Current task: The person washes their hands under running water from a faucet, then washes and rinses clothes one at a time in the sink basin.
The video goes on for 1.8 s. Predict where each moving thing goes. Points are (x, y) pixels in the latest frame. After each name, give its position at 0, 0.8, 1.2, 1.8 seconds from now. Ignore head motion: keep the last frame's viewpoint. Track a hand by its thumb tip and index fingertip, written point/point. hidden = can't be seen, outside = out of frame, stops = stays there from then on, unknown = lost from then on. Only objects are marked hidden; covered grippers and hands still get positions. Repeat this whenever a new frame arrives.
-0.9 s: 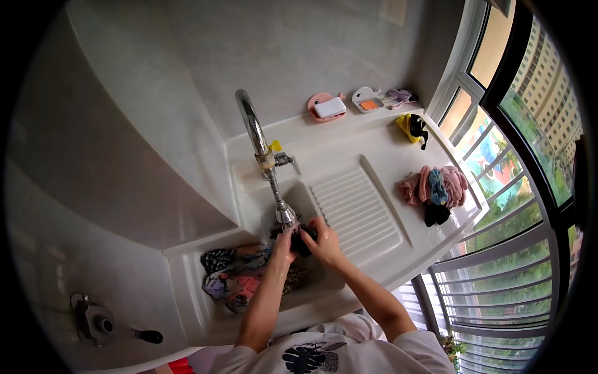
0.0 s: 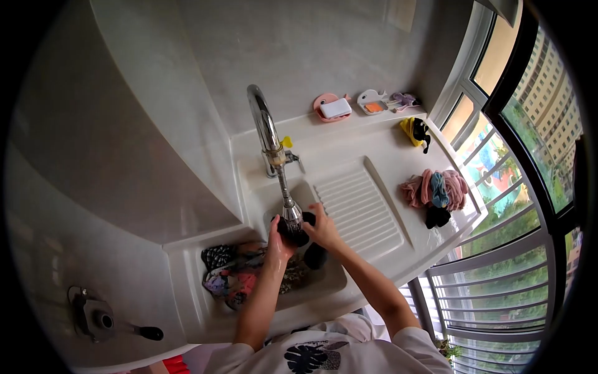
left hand: (275, 215)/(295, 211) (279, 212)/(292, 215) (284, 223)/(293, 224) (289, 217)/(299, 216)
right hand: (305, 222)/(313, 206) (288, 227)/(293, 224) (284, 230)/(290, 226) (287, 222)/(296, 221)

